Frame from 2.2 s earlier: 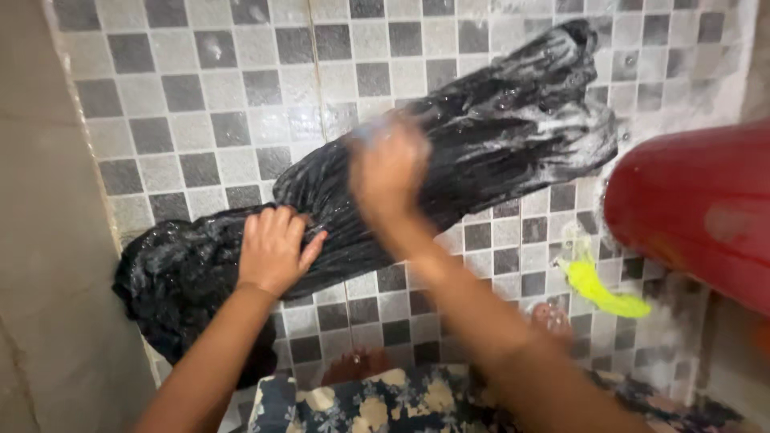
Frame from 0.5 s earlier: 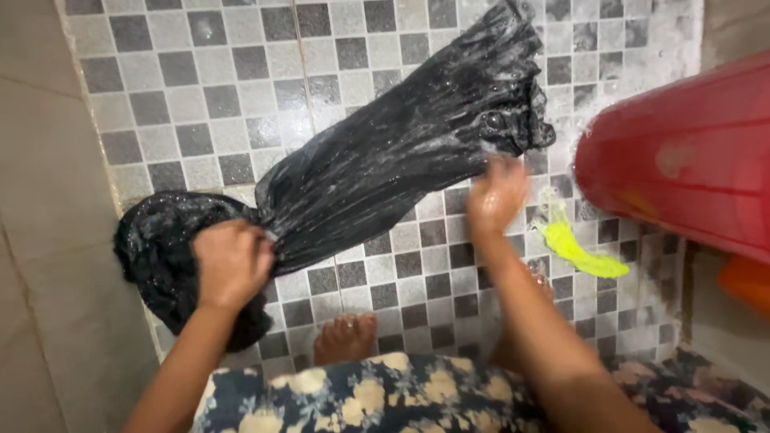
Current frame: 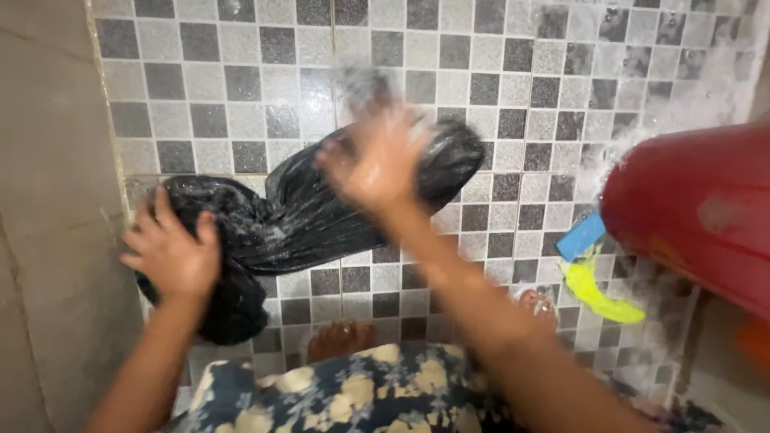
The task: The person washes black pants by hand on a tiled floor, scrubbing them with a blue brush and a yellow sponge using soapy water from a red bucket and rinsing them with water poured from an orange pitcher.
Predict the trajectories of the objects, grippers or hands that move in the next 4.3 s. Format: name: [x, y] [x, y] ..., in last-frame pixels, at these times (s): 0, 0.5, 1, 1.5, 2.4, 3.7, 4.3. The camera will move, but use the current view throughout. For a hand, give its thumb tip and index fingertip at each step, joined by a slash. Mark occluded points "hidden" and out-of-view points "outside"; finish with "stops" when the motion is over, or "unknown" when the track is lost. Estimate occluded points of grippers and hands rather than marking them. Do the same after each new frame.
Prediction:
black pants: [301, 216] [355, 212] [401, 129] [388, 148] [417, 162] [404, 174] [405, 174]
yellow mesh sponge: [596, 297] [596, 297] [596, 297] [544, 321] [563, 201] [465, 195] [531, 125]
left hand: [214, 218]/[161, 191] [264, 175]/[242, 161] [327, 237]/[317, 187] [286, 239]/[268, 232] [265, 260]/[259, 272] [244, 271]/[231, 278] [245, 267]/[233, 256]
right hand: [332, 158]/[355, 109] [496, 139]/[508, 135] [504, 160]/[539, 140] [558, 296]/[579, 281] [566, 158]/[575, 149] [465, 130]/[469, 123] [527, 63]/[534, 55]

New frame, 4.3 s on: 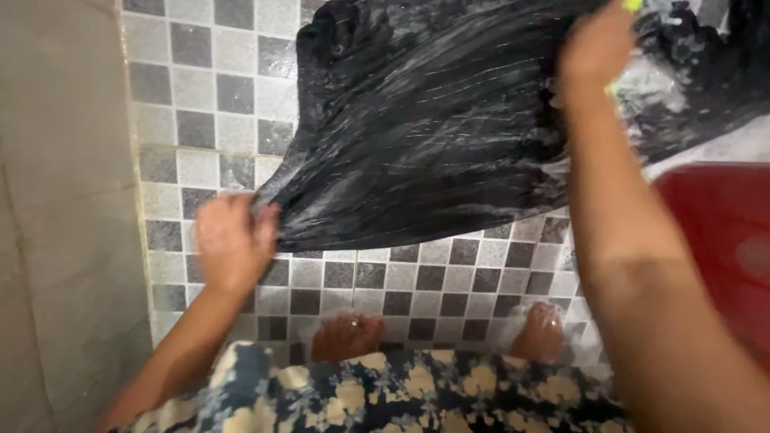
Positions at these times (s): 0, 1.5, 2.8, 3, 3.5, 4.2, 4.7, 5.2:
black pants: [445, 120] [403, 139] [358, 171] [394, 164] [368, 166] [357, 162] [347, 167] [346, 148]
yellow mesh sponge: [626, 18] [320, 51] [557, 60] [326, 177] [519, 57] [441, 69] [611, 33] [532, 31]
left hand: [270, 214]/[258, 201] [246, 153]/[256, 133] [306, 193]/[284, 186] [303, 188]/[285, 193] [288, 197]/[271, 202] [269, 197]/[254, 202] [261, 208]/[246, 210] [249, 212]/[234, 208]
right hand: [567, 18]/[574, 10] [336, 94]/[334, 70] [521, 100]/[524, 100] [346, 188]/[349, 190] [493, 102]/[498, 95] [405, 134]/[410, 122] [563, 68]/[565, 55] [506, 70]/[519, 60]

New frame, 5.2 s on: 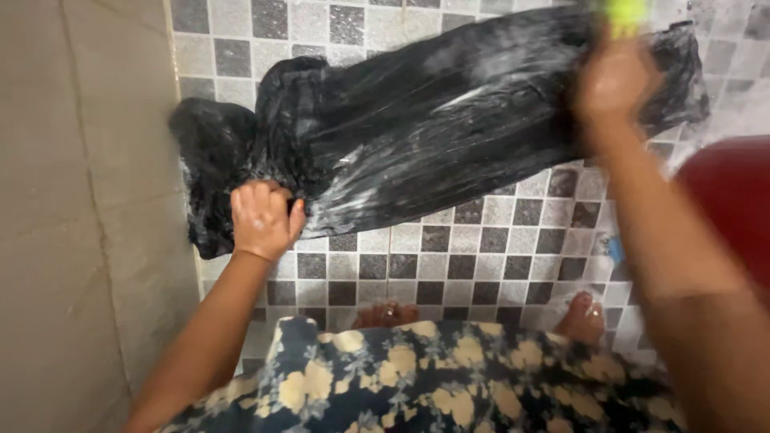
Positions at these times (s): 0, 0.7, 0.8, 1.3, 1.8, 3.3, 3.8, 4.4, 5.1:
black pants: [397, 138] [416, 147] [430, 138] [400, 142] [417, 117] [431, 134] [411, 139] [447, 86] [462, 74]
yellow mesh sponge: [626, 14] [574, 14] [689, 14] [490, 39] [309, 133] [686, 17] [456, 72] [365, 87] [427, 99]
left hand: [301, 201]/[287, 196] [292, 177]/[283, 175] [309, 177]/[297, 173] [300, 198]/[280, 193] [295, 192]/[276, 187] [302, 192]/[284, 184] [316, 176]/[299, 165] [308, 176]/[292, 168] [300, 173]/[286, 167]
right hand: [583, 49]/[600, 37] [562, 69]/[558, 52] [639, 39]/[637, 27] [486, 91]/[489, 80] [339, 162]/[327, 153] [634, 51]/[640, 40] [460, 131]/[455, 118] [399, 119]/[401, 113] [446, 139]/[446, 130]

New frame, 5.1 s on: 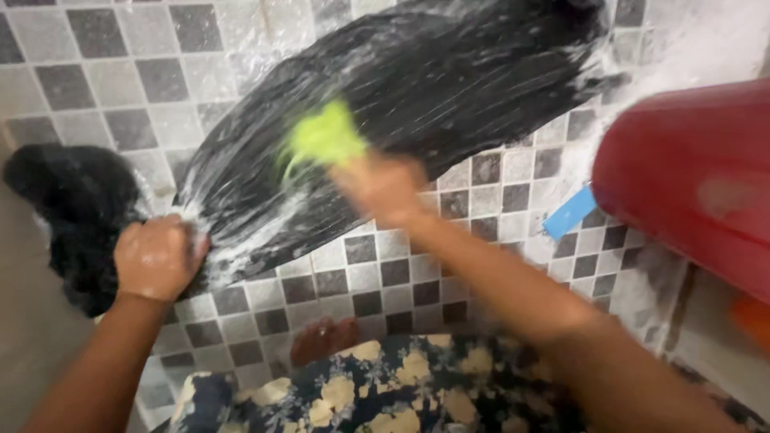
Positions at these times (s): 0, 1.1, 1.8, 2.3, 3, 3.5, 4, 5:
black pants: [367, 96] [377, 124] [382, 166] [424, 149] [487, 123] [423, 153] [541, 132] [513, 103]
yellow mesh sponge: [327, 136] [310, 148] [515, 180] [479, 229] [498, 236] stops
left hand: [209, 237]/[189, 236] [284, 222]/[284, 193] [322, 221]/[304, 180] unknown
right hand: [364, 168]/[362, 158] [320, 196]/[323, 195] [508, 254]/[523, 224] [485, 296]/[494, 255] outside outside outside [551, 144]/[559, 129]

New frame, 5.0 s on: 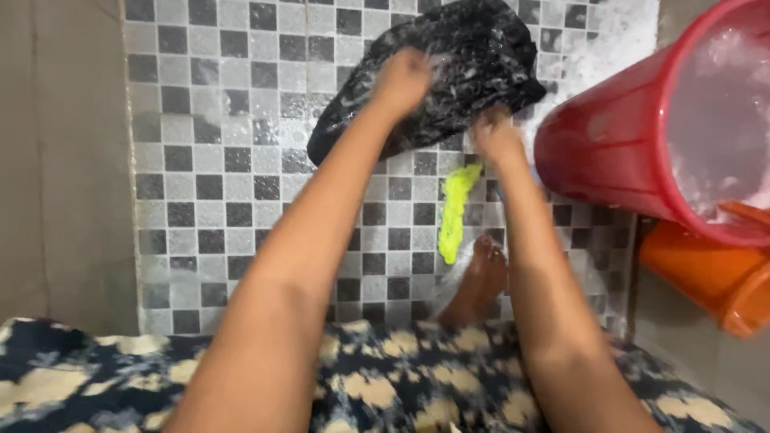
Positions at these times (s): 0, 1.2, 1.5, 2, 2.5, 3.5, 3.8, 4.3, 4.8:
black pants: [445, 78] [421, 74] [428, 62] [408, 100] [407, 106] [403, 88] [399, 90] [409, 80] [407, 90]
yellow mesh sponge: [454, 213] [462, 73] [374, 63] outside [438, 4] [329, 124] [501, 25] [373, 98] [299, 147]
left hand: [431, 62]/[424, 57] [350, 140]/[344, 135] [313, 164]/[322, 143] [310, 199]/[317, 180] [309, 188]/[313, 171] [300, 181]/[303, 167] [299, 179]/[296, 169] stops
right hand: [477, 114]/[485, 110] [448, 99]/[468, 88] [369, 107]/[373, 75] [457, 0]/[466, 1] [445, 31]/[451, 35] [334, 127]/[344, 117] [500, 43]/[501, 44] [383, 123]/[376, 113] [307, 167]/[299, 156]

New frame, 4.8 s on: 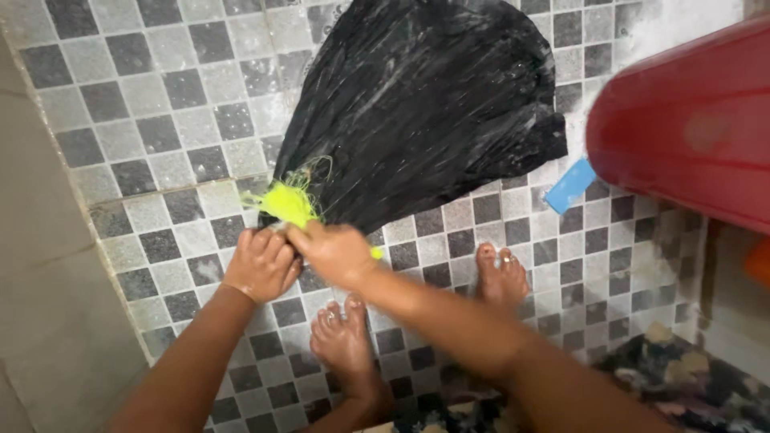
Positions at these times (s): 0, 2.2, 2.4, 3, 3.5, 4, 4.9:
black pants: [415, 108] [398, 108] [417, 81] [380, 115] [398, 168] [398, 226] [385, 165]
yellow mesh sponge: [290, 206] hidden [325, 69] [422, 104] [554, 157] [504, 222] [504, 222]
orange pitcher: [758, 259] [758, 259] [758, 259] [758, 259] [758, 259] outside outside
left hand: [298, 259]/[288, 248] [290, 252]/[280, 245] [293, 248]/[280, 241] [306, 262]/[292, 254] [315, 278]/[315, 268] [368, 328]/[342, 289] [355, 285]/[352, 262]
right hand: [308, 241]/[295, 228] outside [344, 123]/[338, 110] [406, 154]/[408, 150] [541, 185]/[541, 180] outside outside

